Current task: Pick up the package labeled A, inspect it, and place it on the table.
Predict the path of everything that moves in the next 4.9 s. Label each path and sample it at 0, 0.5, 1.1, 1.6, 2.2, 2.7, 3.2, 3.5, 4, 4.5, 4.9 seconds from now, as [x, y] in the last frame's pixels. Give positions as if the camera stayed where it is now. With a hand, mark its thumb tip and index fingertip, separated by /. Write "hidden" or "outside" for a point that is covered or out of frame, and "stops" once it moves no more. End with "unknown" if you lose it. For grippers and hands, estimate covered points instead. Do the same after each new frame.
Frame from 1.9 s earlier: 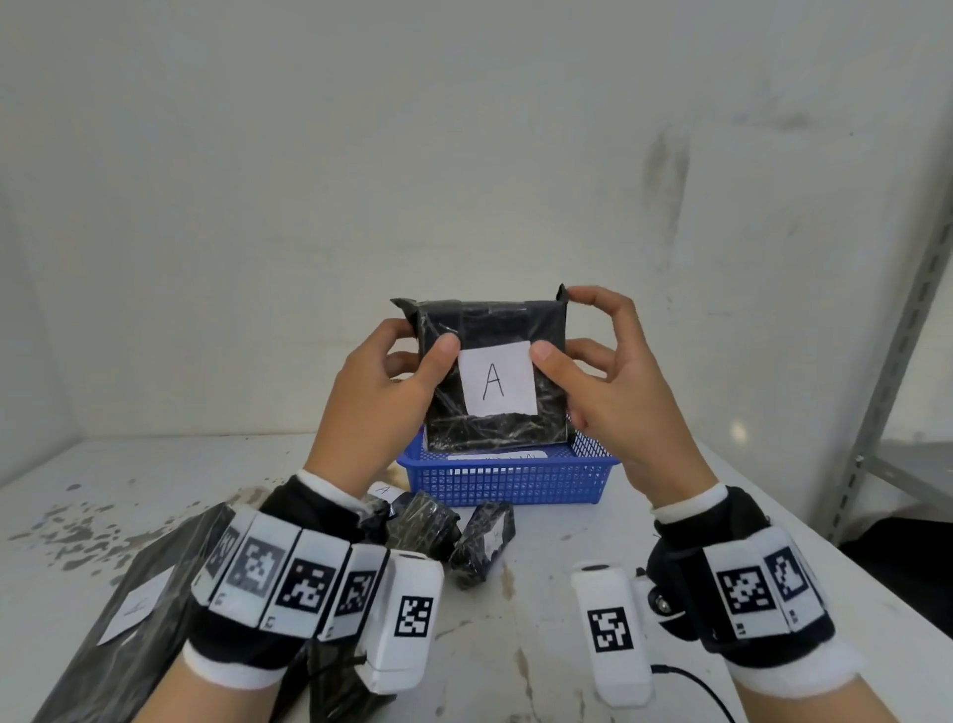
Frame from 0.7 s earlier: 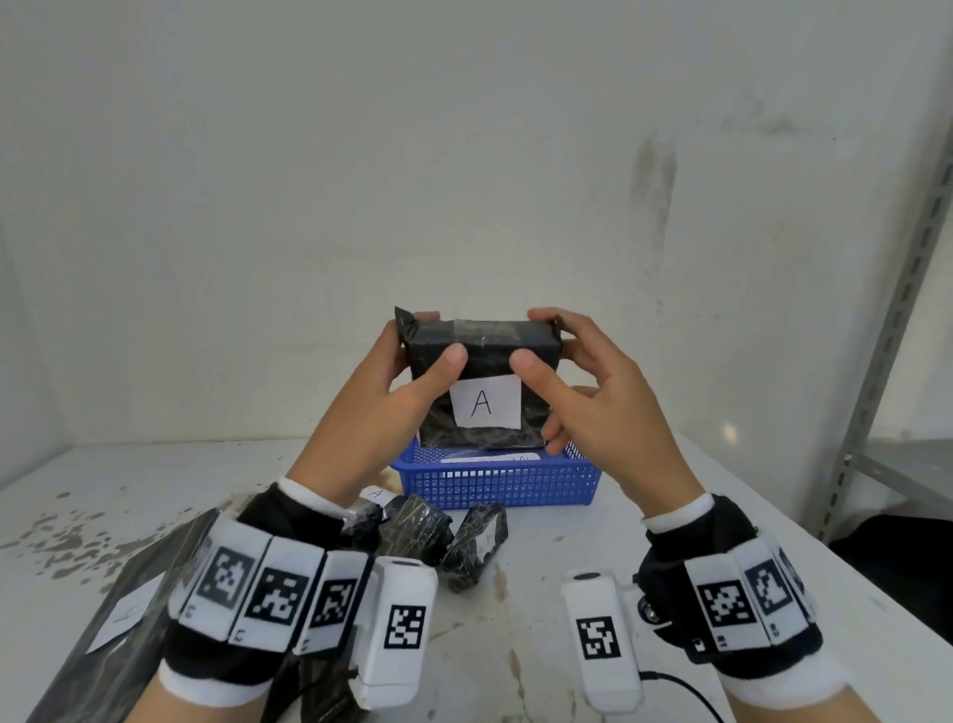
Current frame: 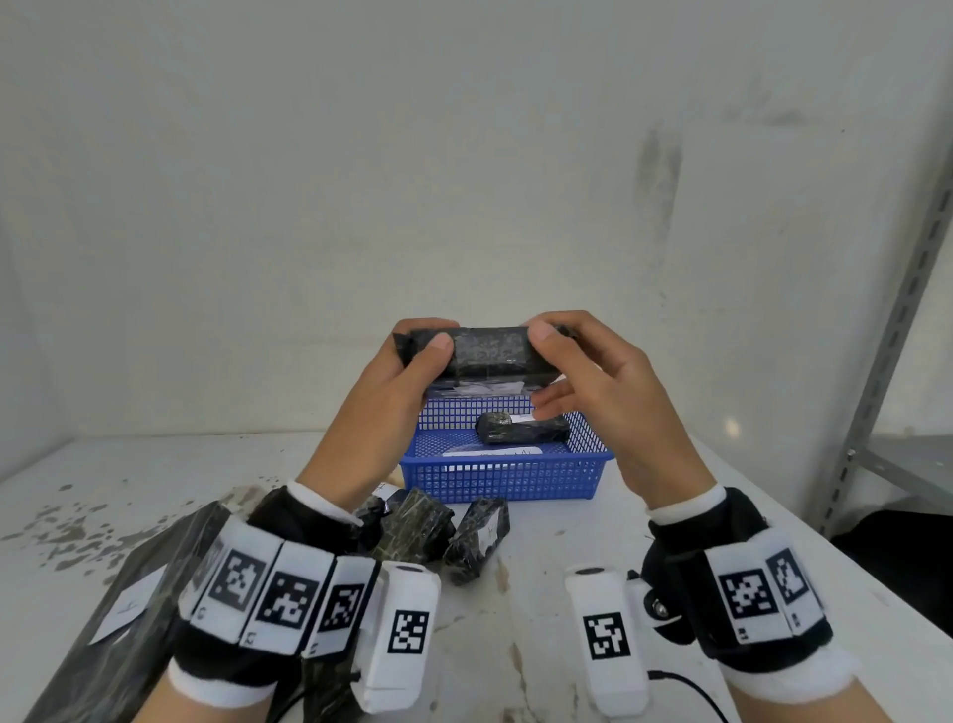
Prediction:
small square black package labeled A: [484, 359] [491, 365] [491, 332] [479, 342] [477, 344] [483, 364] [491, 386] [486, 392] [487, 412] [489, 398] [493, 383]
left hand: [443, 334]/[464, 330] [428, 316]/[464, 305] [444, 365]/[430, 313] [474, 380]/[432, 314] [442, 344]/[433, 323] [458, 357]/[434, 336] [468, 362]/[434, 328] [453, 348]/[439, 322] [464, 344]/[455, 319] [451, 333]/[457, 337] [455, 346]/[460, 348]
right hand: [535, 332]/[524, 338] [508, 365]/[519, 348] [523, 365]/[559, 280] [497, 376]/[547, 299] [518, 352]/[544, 303] [513, 354]/[535, 312] [511, 363]/[534, 334] [527, 348]/[533, 345] [511, 346]/[524, 337] [510, 380]/[524, 313] [536, 356]/[524, 357]

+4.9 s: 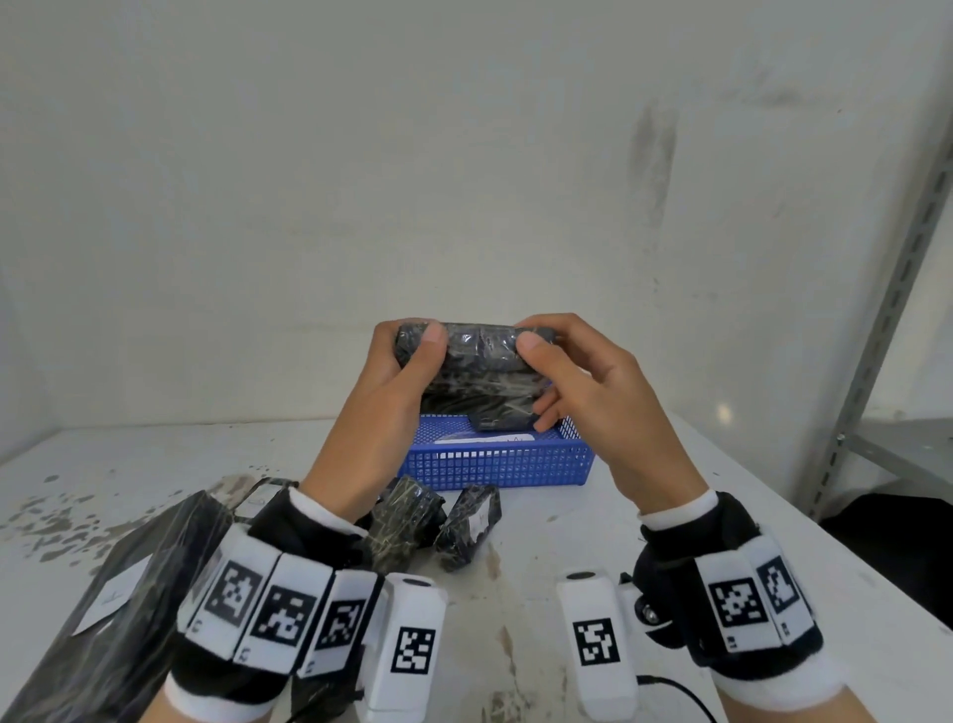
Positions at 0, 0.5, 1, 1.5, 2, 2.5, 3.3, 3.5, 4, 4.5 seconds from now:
small square black package labeled A: [479, 367] [482, 357] [479, 331] [485, 340] [481, 349] [480, 373] [492, 392] [496, 394] [488, 391] [491, 375]
left hand: [439, 329]/[445, 332] [479, 332]/[456, 315] [443, 365]/[408, 311] [487, 352]/[432, 307] [431, 328]/[435, 312] [458, 330]/[444, 336] [475, 374]/[454, 341] [474, 367]/[451, 333] [462, 377]/[444, 346] [448, 351]/[454, 329]
right hand: [523, 339]/[511, 340] [506, 345]/[517, 341] [505, 366]/[561, 256] [491, 379]/[552, 270] [521, 351]/[547, 290] [505, 353]/[532, 302] [542, 345]/[537, 347] [545, 347]/[532, 329] [539, 354]/[521, 323] [524, 358]/[530, 348]

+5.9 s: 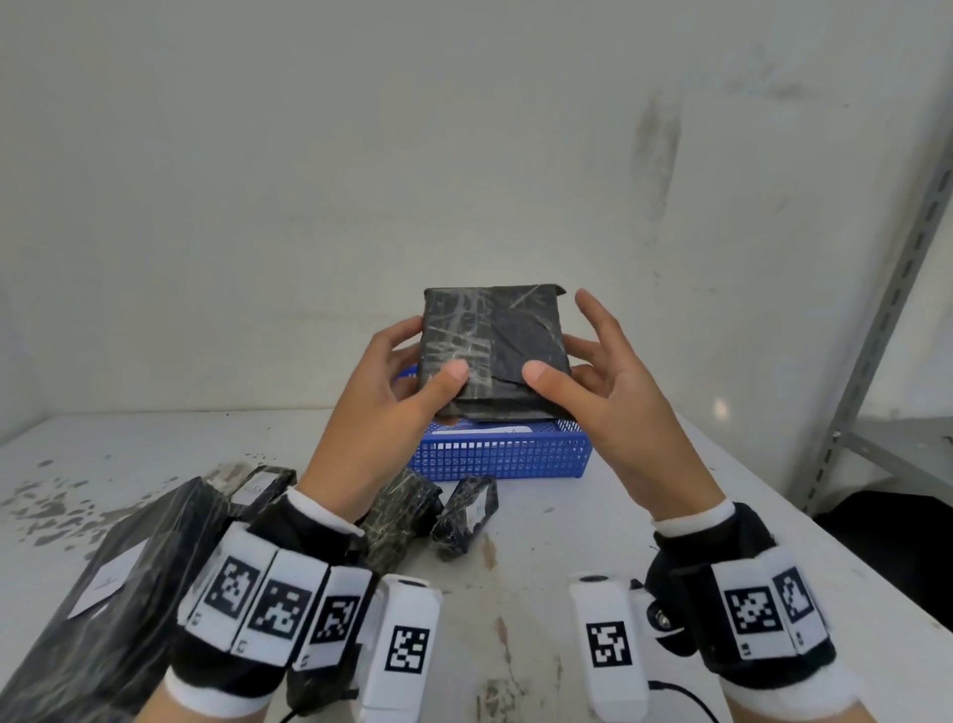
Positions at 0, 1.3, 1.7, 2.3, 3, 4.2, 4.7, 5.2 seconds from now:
small square black package labeled A: [494, 350] [493, 380] [492, 386] [498, 363] [489, 347] [476, 378] [478, 373] [491, 382]
left hand: [468, 359]/[434, 312] [457, 337]/[450, 326] [460, 324]/[458, 330] [487, 348]/[467, 335] [469, 380]/[412, 302] [449, 344]/[427, 310] [432, 322]/[440, 330] [471, 339]/[451, 339]
right hand: [523, 367]/[572, 287] [536, 342]/[525, 328] [534, 338]/[525, 322] [514, 355]/[520, 346] [519, 372]/[556, 291] [519, 344]/[540, 300] [521, 337]/[512, 340] [516, 338]/[523, 353]

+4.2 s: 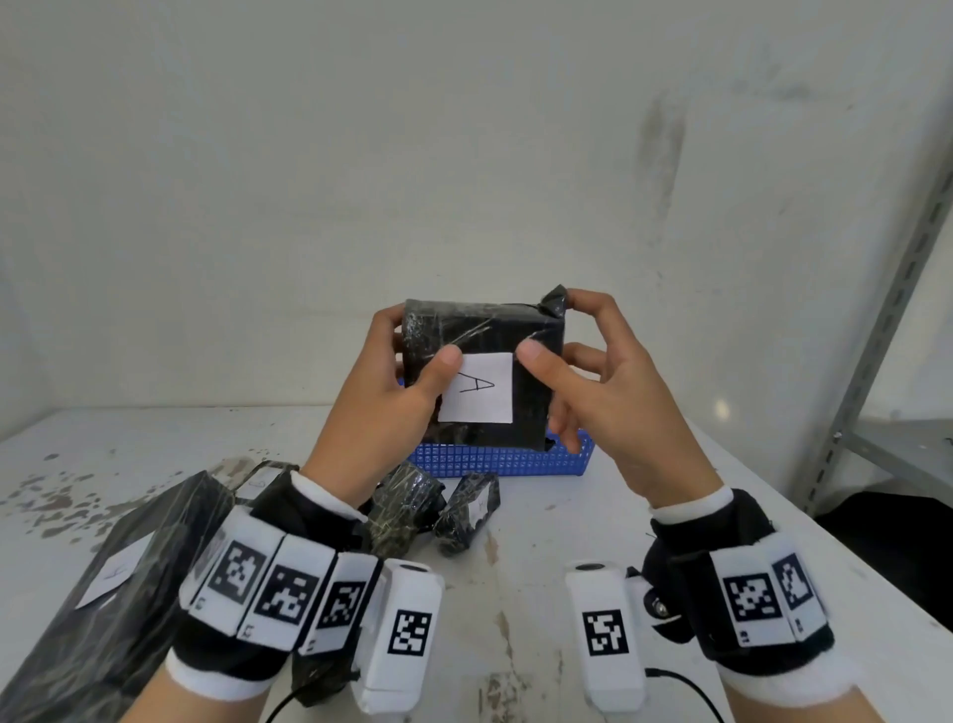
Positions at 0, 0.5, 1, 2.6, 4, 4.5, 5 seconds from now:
small square black package labeled A: [481, 374] [483, 369] [496, 377] [450, 347] [332, 405] [336, 407] [331, 414]
left hand: [455, 340]/[432, 307] [438, 318]/[446, 326] [477, 335]/[457, 335] [429, 336]/[415, 325] [303, 394]/[294, 398] [308, 414]/[306, 413] [303, 378]/[300, 393]
right hand: [524, 340]/[545, 297] [526, 334]/[517, 336] [521, 334]/[528, 349] [495, 351]/[516, 287] [373, 494]/[364, 482] stops

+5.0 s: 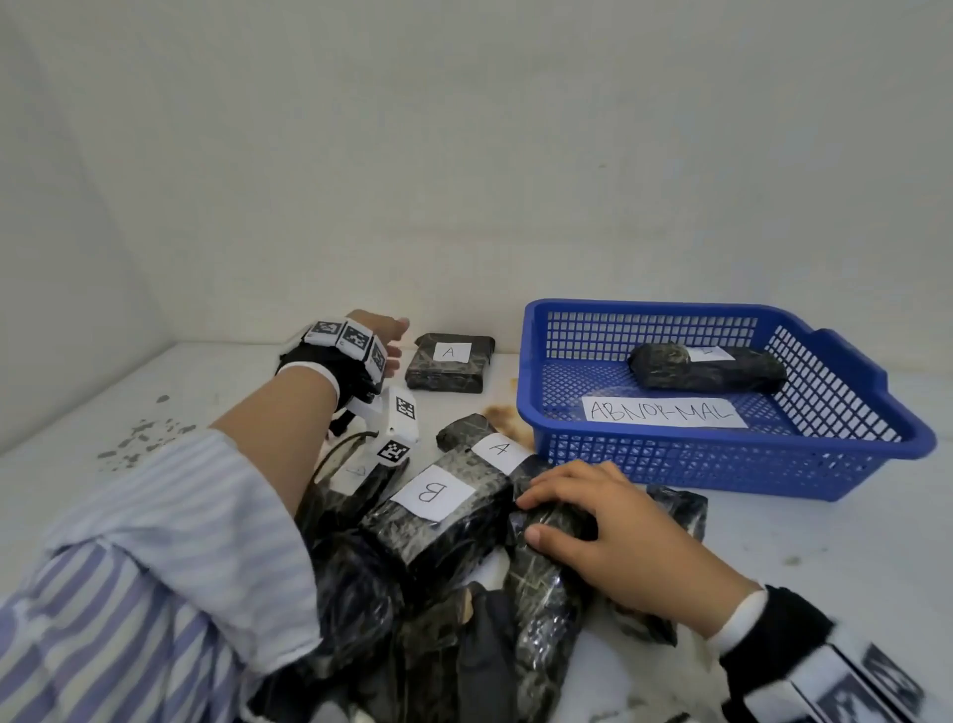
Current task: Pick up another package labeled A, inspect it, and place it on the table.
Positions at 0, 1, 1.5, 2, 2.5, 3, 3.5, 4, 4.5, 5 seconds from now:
left hand: [411, 323]/[409, 343] [129, 676]/[145, 683] [53, 657]/[197, 567] [269, 537]/[272, 387] [462, 275]/[423, 206] [631, 430]/[491, 90] unknown
right hand: [518, 529]/[503, 500] [125, 703]/[289, 552] [275, 541]/[453, 396] unknown

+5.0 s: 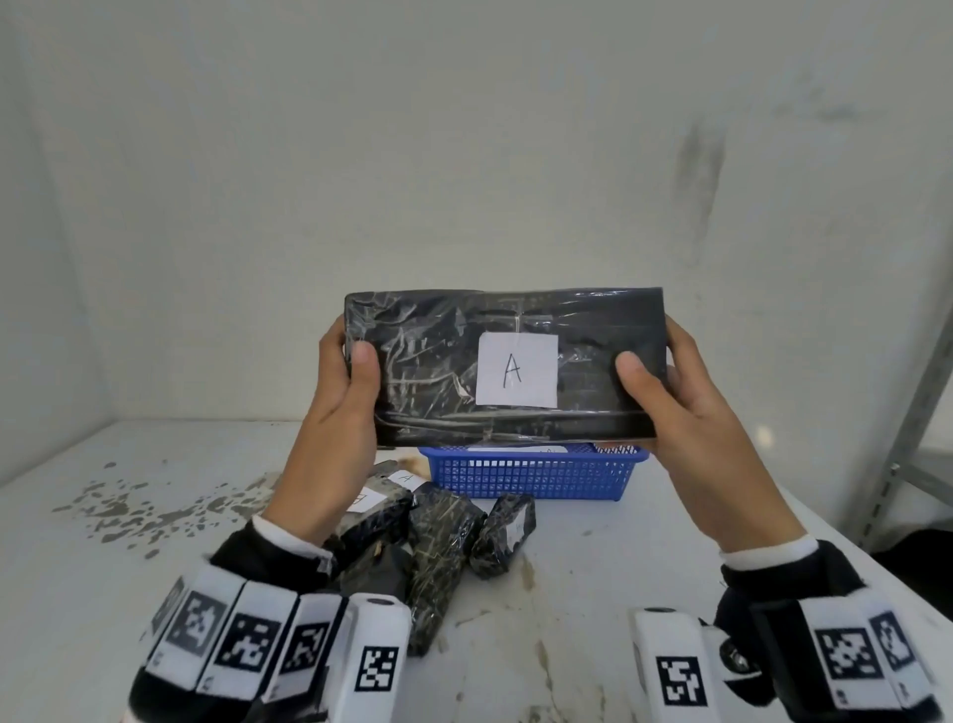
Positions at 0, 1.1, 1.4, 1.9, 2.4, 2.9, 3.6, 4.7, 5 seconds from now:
large rectangular black package labeled A: [505, 367] [497, 403] [503, 408] [505, 406] [503, 408] [506, 424] [508, 420] [507, 393] [514, 392]
left hand: [363, 341]/[373, 313] [485, 396]/[369, 362] [501, 398]/[376, 363] [495, 381]/[378, 361] [409, 354]/[375, 347] [447, 365]/[374, 369] [404, 343]/[380, 364] [404, 369]/[394, 334] [459, 406]/[403, 340]
right hand: [631, 352]/[636, 297] [537, 408]/[621, 325] [533, 401]/[627, 320] [545, 385]/[632, 317] [627, 343]/[625, 322] [595, 356]/[622, 323] [572, 370]/[620, 354] [613, 384]/[613, 349] [584, 412]/[620, 332]

